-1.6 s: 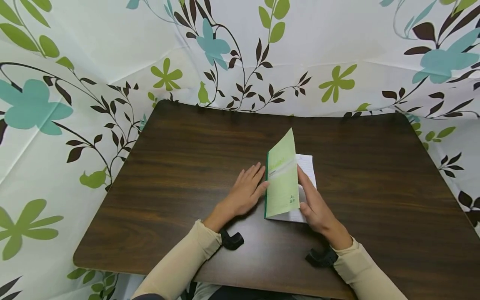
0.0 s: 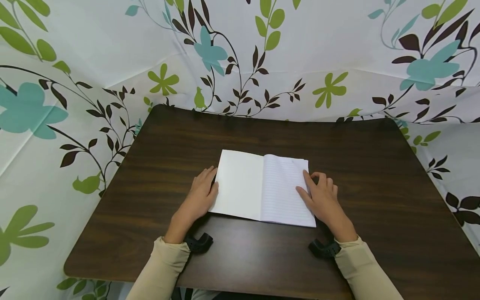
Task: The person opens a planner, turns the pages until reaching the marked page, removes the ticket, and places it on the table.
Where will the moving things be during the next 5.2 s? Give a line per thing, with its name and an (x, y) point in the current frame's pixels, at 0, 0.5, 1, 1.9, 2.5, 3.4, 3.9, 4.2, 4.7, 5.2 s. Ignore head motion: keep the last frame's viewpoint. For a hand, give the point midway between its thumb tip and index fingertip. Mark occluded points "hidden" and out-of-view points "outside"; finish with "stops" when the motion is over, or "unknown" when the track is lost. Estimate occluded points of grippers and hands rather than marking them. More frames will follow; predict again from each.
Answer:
right hand: (301, 179) (299, 179) (299, 180) (299, 183) (308, 167) (274, 191) (258, 210) (256, 215) (260, 211) (281, 192)

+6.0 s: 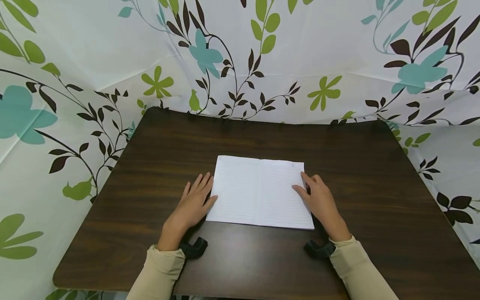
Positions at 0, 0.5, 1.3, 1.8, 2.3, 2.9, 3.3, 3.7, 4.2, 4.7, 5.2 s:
right hand: (298, 182) (298, 181) (299, 182) (301, 181) (304, 179) (304, 181) (295, 182) (283, 192) (268, 196) (259, 204) (246, 209)

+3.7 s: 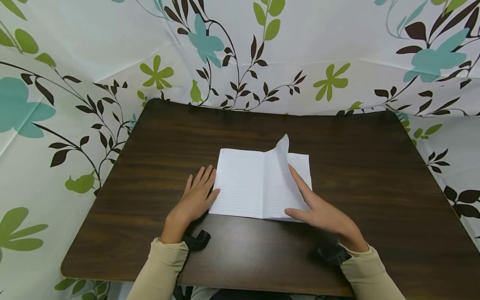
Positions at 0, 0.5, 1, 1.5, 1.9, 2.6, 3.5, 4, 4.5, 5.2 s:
right hand: (287, 187) (271, 191) (261, 199) (249, 204) (244, 209) (257, 194) (294, 175) (304, 171) (301, 169) (308, 166)

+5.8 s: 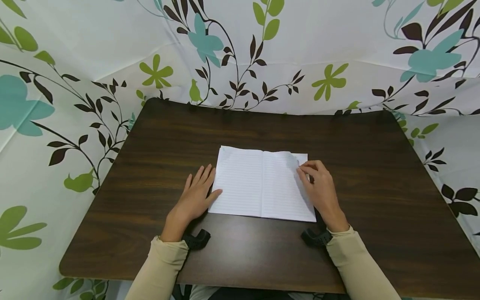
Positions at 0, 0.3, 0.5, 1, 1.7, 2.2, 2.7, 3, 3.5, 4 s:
right hand: (298, 170) (294, 171) (290, 176) (276, 185) (268, 190) (260, 198) (246, 209) (242, 212) (246, 205) (283, 176)

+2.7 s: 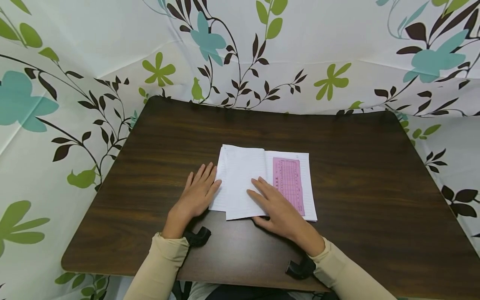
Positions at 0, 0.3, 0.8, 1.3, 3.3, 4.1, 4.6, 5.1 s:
pink paper ticket: (288, 185) (288, 185) (288, 185) (283, 185) (295, 180) (333, 177) (336, 182) (337, 181)
right hand: (247, 207) (243, 210) (247, 203) (284, 175) (301, 173) (338, 169) (340, 178) (342, 174)

